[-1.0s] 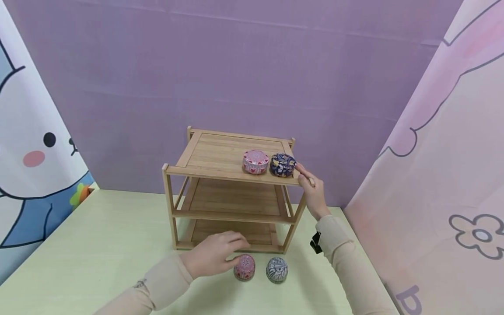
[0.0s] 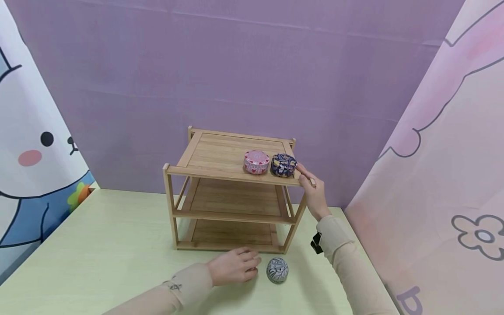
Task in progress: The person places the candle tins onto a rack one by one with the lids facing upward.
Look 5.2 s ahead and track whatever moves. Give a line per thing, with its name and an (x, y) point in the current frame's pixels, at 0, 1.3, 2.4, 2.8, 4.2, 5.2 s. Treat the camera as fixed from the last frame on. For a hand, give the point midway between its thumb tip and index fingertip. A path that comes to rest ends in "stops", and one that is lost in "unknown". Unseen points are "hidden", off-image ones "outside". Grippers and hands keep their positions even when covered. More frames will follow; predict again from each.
pink patterned candle tin: hidden hidden hidden (247, 260) (237, 253) (228, 239)
left hand: (249, 273) (250, 271) (254, 261) (247, 259) (243, 256) (234, 241)

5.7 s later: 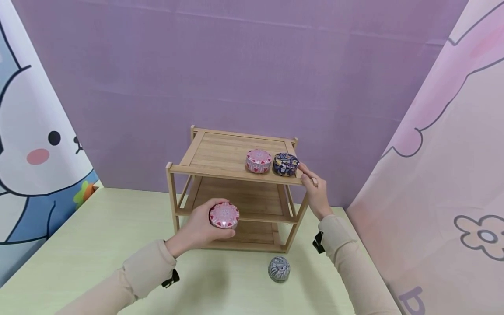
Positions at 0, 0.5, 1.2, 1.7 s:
pink patterned candle tin: (224, 216) (224, 197) (230, 170) (230, 157)
left hand: (231, 217) (230, 197) (237, 169) (237, 157)

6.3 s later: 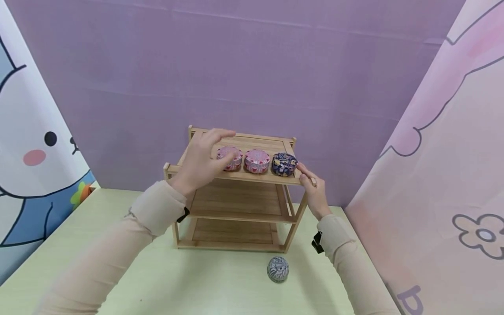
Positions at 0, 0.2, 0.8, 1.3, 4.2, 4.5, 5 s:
gray patterned candle tin: (278, 269) (278, 269) (278, 269) (278, 269) hidden hidden (271, 259)

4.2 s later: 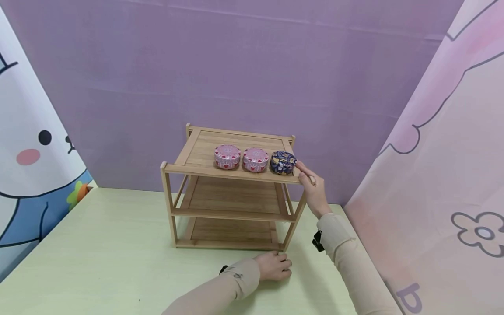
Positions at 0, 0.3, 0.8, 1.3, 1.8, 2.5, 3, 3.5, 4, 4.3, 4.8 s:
gray patterned candle tin: hidden hidden (270, 257) (264, 246) (260, 245) (253, 248) (250, 247) (248, 249) (242, 246) (238, 240) (224, 222)
left hand: (281, 271) (280, 269) (268, 255) (266, 246) (265, 248) (257, 249) (254, 250) (255, 250) (250, 249) (245, 242) (232, 222)

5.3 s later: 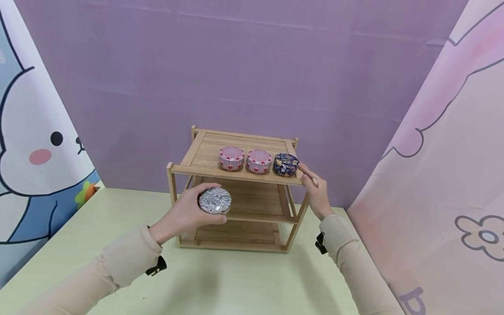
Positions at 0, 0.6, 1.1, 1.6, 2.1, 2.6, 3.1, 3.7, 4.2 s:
gray patterned candle tin: (214, 201) (206, 183) (201, 166) (200, 150) (202, 150) (202, 154) stops
left hand: (223, 202) (214, 183) (208, 166) (206, 149) stops

